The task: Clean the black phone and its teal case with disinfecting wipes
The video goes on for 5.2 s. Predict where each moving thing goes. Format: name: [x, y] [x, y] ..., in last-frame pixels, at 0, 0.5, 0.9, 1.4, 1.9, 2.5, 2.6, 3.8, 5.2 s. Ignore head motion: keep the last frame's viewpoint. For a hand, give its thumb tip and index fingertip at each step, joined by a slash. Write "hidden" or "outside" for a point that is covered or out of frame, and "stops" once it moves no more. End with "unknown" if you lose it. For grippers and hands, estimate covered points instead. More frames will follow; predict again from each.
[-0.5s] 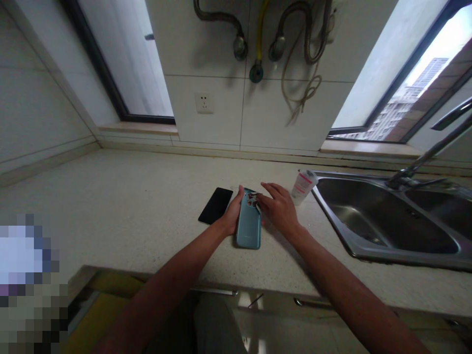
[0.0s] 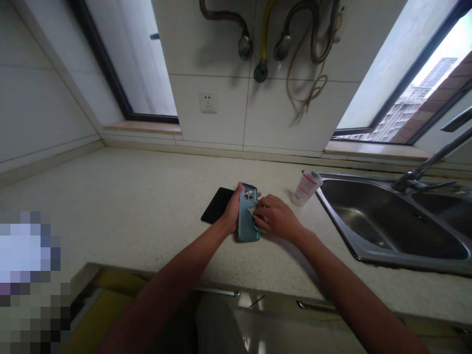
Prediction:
teal phone case: [248, 213] [247, 212] [246, 212] [253, 219] stops
white disinfecting wipe: [252, 211] [246, 227] [252, 215] [259, 203] [249, 199] [259, 198] [259, 198] [260, 197] [252, 197]
left hand: [241, 184]/[257, 194] [239, 183]/[255, 188] [237, 183]/[255, 191] [249, 188]/[262, 201] [246, 185]/[261, 199] [247, 184]/[255, 199] [248, 184]/[256, 200] [247, 187]/[265, 203] [245, 186]/[263, 199]
right hand: [254, 217]/[256, 219] [248, 238]/[252, 244] [240, 238]/[240, 239] [263, 199]/[262, 200] [249, 214]/[240, 206] [259, 207]/[257, 206] [260, 206]/[257, 205] [264, 197]/[258, 194] [264, 205]/[253, 203]

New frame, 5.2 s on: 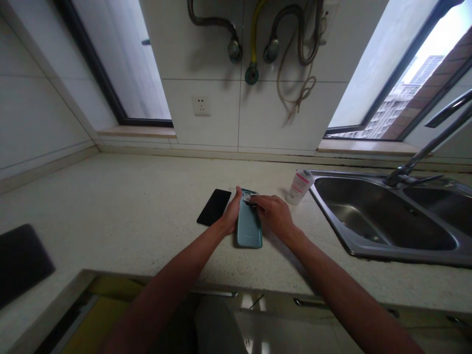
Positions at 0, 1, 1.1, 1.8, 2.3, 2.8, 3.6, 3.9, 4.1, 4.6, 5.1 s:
teal phone case: [249, 219] [241, 210] [243, 211] [244, 218] [246, 212] [249, 215] [243, 211] stops
white disinfecting wipe: [247, 198] hidden hidden [254, 216] [263, 218] [278, 187] [247, 200] [236, 209] [234, 209] [240, 215] [244, 219]
left hand: [240, 187]/[258, 199] [227, 184]/[248, 190] [227, 184]/[248, 191] [243, 187]/[247, 191] [242, 189]/[250, 192] [242, 188]/[258, 192] [228, 185]/[248, 185] [227, 184]/[248, 189] [229, 185]/[250, 191] [232, 185]/[252, 188] [232, 184]/[251, 185]
right hand: [259, 205]/[248, 203] [242, 231]/[232, 235] [243, 232]/[238, 239] [254, 203]/[251, 206] [251, 200]/[250, 202] [272, 186]/[279, 181] [250, 212]/[241, 205] [240, 225]/[231, 216] [239, 226]/[227, 215] [242, 228]/[236, 230] [247, 222]/[242, 227]

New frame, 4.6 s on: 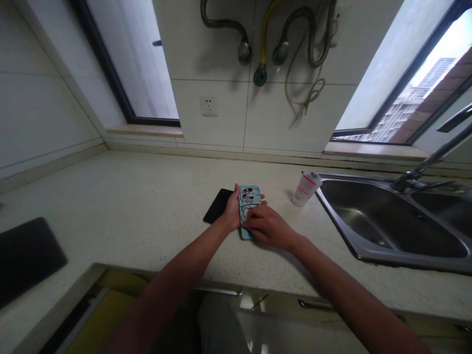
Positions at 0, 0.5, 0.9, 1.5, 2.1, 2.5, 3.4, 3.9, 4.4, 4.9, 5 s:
teal phone case: [251, 211] [251, 211] [251, 213] [250, 212] [253, 215] [258, 221] [257, 218] [257, 220] [257, 222] [253, 212] [251, 211]
white disinfecting wipe: [246, 214] [250, 219] [257, 210] [253, 240] [262, 199] hidden hidden [267, 191] [252, 187] [251, 191] [251, 192]
left hand: [238, 185]/[258, 189] [238, 184]/[257, 186] [239, 185]/[258, 186] [238, 185]/[259, 191] [242, 186]/[263, 189] [249, 189]/[269, 197] [247, 188]/[267, 194] [248, 189]/[269, 199] [247, 188]/[270, 200] [238, 184]/[258, 186] [235, 183]/[256, 185]
right hand: [249, 228]/[242, 230] [253, 222]/[248, 227] [260, 215]/[255, 219] [249, 237]/[247, 243] [262, 199]/[256, 196] [258, 201]/[252, 191] [260, 201]/[255, 194] [268, 194]/[265, 186] [262, 201]/[252, 190] [265, 199]/[259, 194] [263, 202]/[255, 197]

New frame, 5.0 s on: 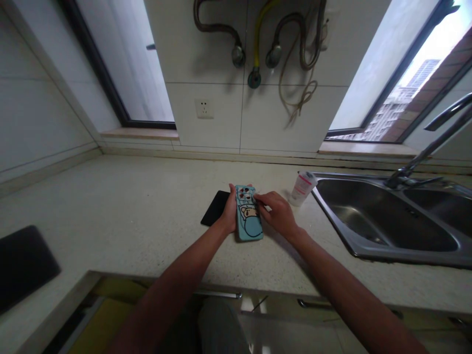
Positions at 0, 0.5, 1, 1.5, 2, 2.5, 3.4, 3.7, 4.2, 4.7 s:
teal phone case: [249, 212] [250, 217] [249, 215] [250, 212] [245, 217] [236, 210] [248, 213] [253, 218] [255, 212] [267, 211]
white disinfecting wipe: [248, 193] [248, 198] [238, 223] [237, 241] hidden hidden [251, 196] [255, 189] hidden hidden
left hand: [232, 184]/[252, 186] [239, 185]/[255, 197] [236, 186]/[256, 201] [233, 186]/[256, 198] [241, 185]/[261, 193] [232, 183]/[248, 193] [248, 187]/[251, 184] [256, 195]/[256, 187] [260, 203]/[252, 186] [240, 199]/[235, 186]
right hand: [260, 203]/[252, 198] [254, 206]/[245, 200] [247, 230]/[236, 230] [246, 244]/[237, 248] [261, 204]/[254, 198] [245, 224]/[238, 209] [256, 206]/[251, 189] [261, 199]/[258, 183] [263, 193]/[263, 183] [272, 195]/[271, 191]

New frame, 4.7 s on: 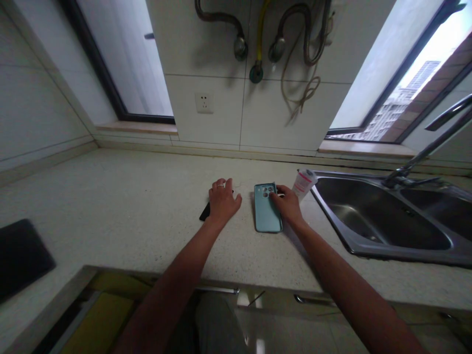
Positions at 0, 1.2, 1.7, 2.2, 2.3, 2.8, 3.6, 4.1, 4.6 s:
teal phone case: [267, 207] [272, 218] stops
black phone: [209, 208] [238, 199] [247, 202] [257, 214] [258, 213] [245, 205] [253, 218] [249, 207] [250, 215]
white disinfecting wipe: hidden [251, 200] [258, 197] [256, 187] [252, 190] [233, 232] [243, 204] [237, 233] [268, 189]
left hand: [240, 195]/[234, 182] [235, 181]/[240, 187] [229, 181]/[248, 186] [237, 184]/[258, 191] [237, 184]/[257, 190] [228, 183]/[250, 185] [235, 185]/[256, 192] [234, 184]/[254, 189] [236, 183]/[258, 188]
right hand: [272, 192]/[270, 188] [255, 202]/[252, 196] [263, 194]/[261, 189] [261, 192]/[255, 187] [257, 197]/[247, 192] [245, 243]/[231, 241] [253, 203]/[245, 202] [243, 228]/[235, 230] [277, 186]/[270, 182]

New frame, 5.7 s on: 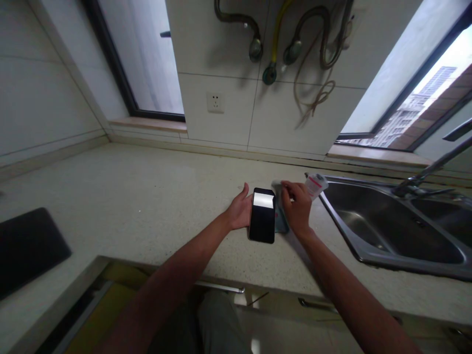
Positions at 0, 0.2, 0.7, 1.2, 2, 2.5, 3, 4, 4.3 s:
black phone: [263, 215] [262, 216] [261, 215] [257, 206] [242, 193] [248, 197] [257, 207] [260, 209] [257, 206]
white disinfecting wipe: [277, 188] [261, 196] [260, 188] [261, 183] [254, 203] [245, 207] [247, 199] [266, 186] [252, 193]
left hand: [246, 184]/[270, 192] [246, 184]/[267, 192] [244, 184]/[267, 191] [236, 180]/[259, 182] [218, 177]/[241, 177] [225, 178]/[252, 181] [234, 180]/[262, 186] [249, 187]/[265, 185] [245, 183]/[260, 184]
right hand: [283, 188]/[278, 185] [268, 197]/[262, 192] [265, 200]/[256, 190] [269, 200]/[259, 189] [262, 209]/[254, 208] [255, 213]/[244, 209] [256, 210]/[243, 203] [273, 197]/[264, 190] [260, 206]/[252, 202]

